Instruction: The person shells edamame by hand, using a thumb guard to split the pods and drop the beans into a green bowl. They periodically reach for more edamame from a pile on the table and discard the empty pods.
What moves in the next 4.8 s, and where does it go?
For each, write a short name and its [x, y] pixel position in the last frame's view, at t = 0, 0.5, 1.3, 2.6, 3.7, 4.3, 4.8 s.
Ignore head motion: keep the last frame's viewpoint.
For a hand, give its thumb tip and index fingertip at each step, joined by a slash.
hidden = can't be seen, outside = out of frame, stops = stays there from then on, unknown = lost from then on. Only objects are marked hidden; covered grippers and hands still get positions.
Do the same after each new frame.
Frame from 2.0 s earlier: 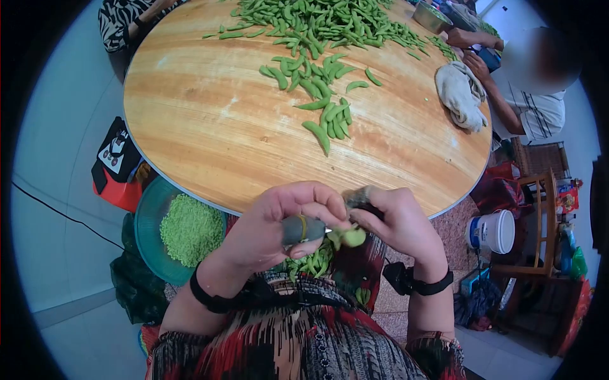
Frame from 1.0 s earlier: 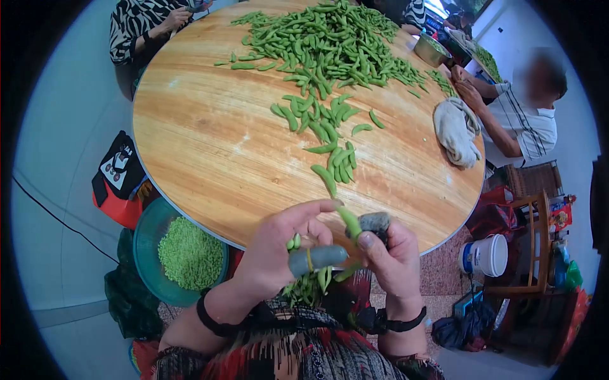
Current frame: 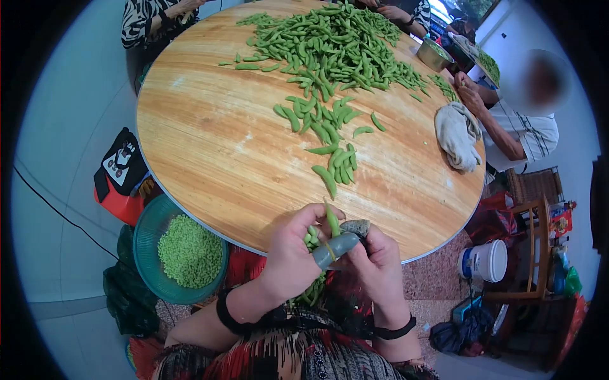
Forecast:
green edamame pod: [333, 221] [334, 240] hidden hidden hidden hidden hidden
green edamame pod: hidden hidden [319, 217] [291, 210] hidden hidden hidden
green edamame pod: [326, 180] [326, 180] [326, 180] [326, 180] hidden [336, 208] [336, 204]
handful of shelled edamame beans: [311, 237] [309, 244] [296, 228] hidden hidden hidden hidden
left hand: [345, 241]/[347, 224] [338, 245]/[343, 201] [319, 228]/[323, 214] [306, 216]/[315, 201] [283, 252]/[303, 229] [342, 219]/[336, 220] [351, 229]/[344, 196]
right hand: [351, 232]/[340, 233] [349, 224]/[343, 220] [344, 239]/[335, 242] [314, 228]/[312, 229] [315, 249]/[319, 239] [360, 234]/[348, 246] [351, 223]/[343, 227]

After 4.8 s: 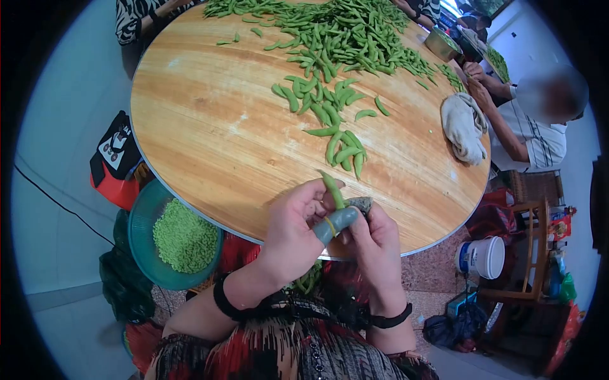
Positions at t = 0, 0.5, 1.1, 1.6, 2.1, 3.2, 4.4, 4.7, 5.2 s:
green edamame pod: [334, 191] [315, 226] hidden hidden hidden hidden hidden hidden hidden
green edamame pod: hidden hidden [319, 193] [321, 205] [333, 191] hidden hidden hidden hidden
green edamame pod: [359, 165] [359, 165] [359, 165] [359, 165] [359, 165] [338, 210] [311, 206] hidden hidden
left hand: [350, 219]/[343, 183] [317, 217]/[327, 170] [327, 206]/[331, 202] [337, 221]/[335, 205] [325, 199]/[336, 165] [334, 208]/[344, 203] [315, 209]/[329, 185] [309, 223]/[321, 214] [320, 229]/[341, 204]
right hand: [350, 212]/[341, 216] [333, 224]/[329, 219] [347, 229]/[335, 243] [345, 222]/[335, 236] [352, 203]/[350, 219] [365, 219]/[353, 236] [347, 177]/[362, 174] [349, 218]/[352, 223] [354, 174]/[366, 169]

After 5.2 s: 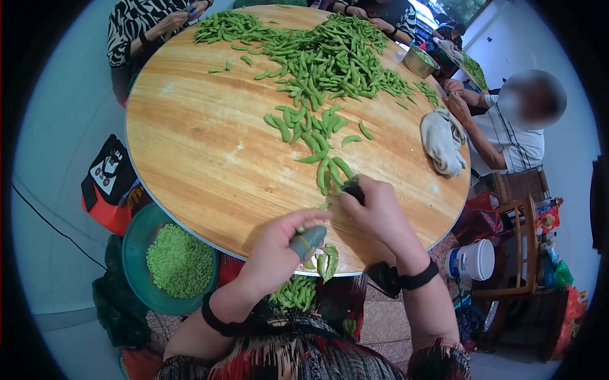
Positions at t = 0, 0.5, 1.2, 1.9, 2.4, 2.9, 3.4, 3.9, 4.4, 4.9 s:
green edamame pod: hidden [335, 225] [317, 210] hidden hidden hidden hidden hidden hidden hidden
green edamame pod: hidden [336, 197] [336, 197] [328, 245] [327, 230] [324, 237] [329, 240] hidden hidden hidden
green edamame pod: hidden [326, 187] [326, 187] [326, 187] [326, 187] [326, 187] [326, 187] [327, 183] [325, 234] [321, 231]
left hand: [319, 248]/[336, 225] [329, 217]/[330, 213] [302, 220]/[312, 205] [325, 233]/[324, 225] [333, 247]/[333, 237] [323, 242]/[330, 204] [327, 253]/[339, 233] [287, 217]/[289, 204] [319, 227]/[323, 220] [336, 250]/[335, 235]
right hand: [345, 196]/[355, 191] [354, 234]/[350, 251] [342, 208]/[348, 211] [348, 251]/[342, 263] [337, 243]/[331, 254] [337, 221]/[331, 217] [333, 232]/[332, 227] [326, 196]/[343, 190] [350, 239]/[342, 261] [332, 248]/[326, 252]

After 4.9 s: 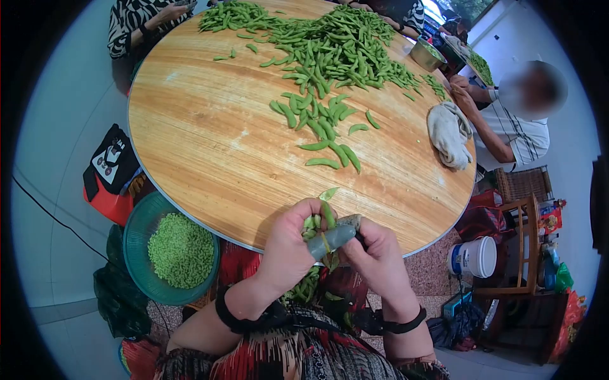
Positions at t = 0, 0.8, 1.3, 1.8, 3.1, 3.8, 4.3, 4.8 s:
green edamame pod: [323, 162] [330, 194] [322, 211] [321, 197] [325, 206] hidden hidden hidden
green edamame pod: [314, 145] [314, 145] [314, 145] [314, 145] [314, 145] [316, 145] [312, 205] [346, 222]
handful of shelled edamame beans: [311, 225] [298, 217] [289, 212] [305, 207] hidden hidden hidden hidden
left hand: [343, 236]/[342, 221] [306, 211]/[315, 191] [321, 208]/[319, 204] [337, 211]/[334, 194] [322, 195]/[326, 186] [170, 239]/[168, 222] [305, 204]/[310, 187] [343, 210]/[348, 205]
right hand: [338, 235]/[332, 239] [340, 209]/[336, 209] [344, 227]/[339, 243] [340, 215]/[337, 225] [338, 173]/[335, 165] [327, 153]/[332, 147] [326, 208]/[325, 220] [360, 220]/[355, 239]

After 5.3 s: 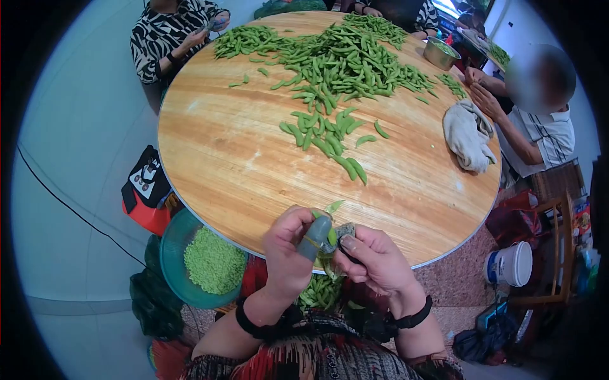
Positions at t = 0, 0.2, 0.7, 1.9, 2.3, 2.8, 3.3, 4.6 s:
green edamame pod: [331, 234] [329, 234] [319, 219] hidden hidden hidden hidden hidden
green edamame pod: [358, 169] [358, 169] [358, 169] [335, 227] [327, 194] [331, 207] hidden hidden
green edamame pod: [346, 166] [346, 166] [346, 166] [346, 166] [346, 166] [346, 166] [346, 166] [325, 201]
left hand: [323, 226]/[323, 225] [325, 231]/[329, 230] [309, 224]/[323, 213] [323, 216]/[329, 218] [326, 207]/[330, 193] [311, 202]/[319, 178] [314, 223]/[314, 179] [281, 204]/[285, 193]
right hand: [347, 237]/[341, 250] [339, 238]/[334, 250] [359, 180]/[366, 186] [341, 230]/[333, 240] [335, 211]/[338, 218] [329, 184]/[333, 186] [315, 198]/[313, 190] [322, 213]/[340, 207]

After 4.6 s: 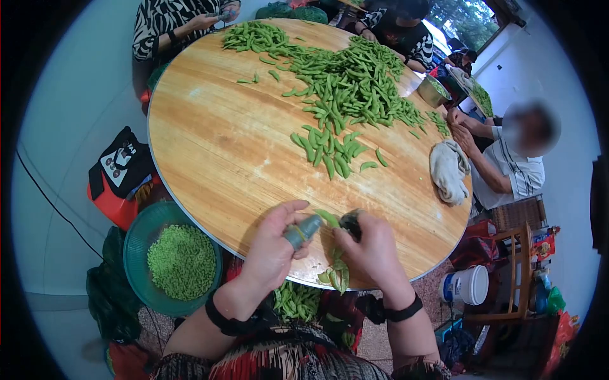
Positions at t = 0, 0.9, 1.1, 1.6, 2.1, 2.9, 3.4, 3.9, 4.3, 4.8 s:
green edamame pod: [328, 218] [352, 243] [340, 204] [336, 213] [348, 232] [340, 226] hidden hidden hidden hidden
green edamame pod: hidden hidden hidden hidden hidden hidden hidden [374, 220] [356, 212] [353, 211]
left hand: [307, 220]/[309, 209] [356, 226]/[362, 228] [357, 218]/[353, 207] [335, 213]/[342, 191] [345, 229]/[348, 189] [340, 226]/[350, 207] [343, 211]/[345, 201] [341, 209]/[343, 199] [345, 226]/[351, 216] [347, 221]/[347, 220]
right hand: [338, 231]/[354, 227] [363, 246]/[352, 251] [356, 229]/[355, 235] [349, 211]/[344, 224] [353, 202]/[347, 204] [358, 209]/[359, 207] [368, 222]/[368, 225] [385, 223]/[389, 219] [361, 229]/[355, 235] [364, 241]/[357, 253]

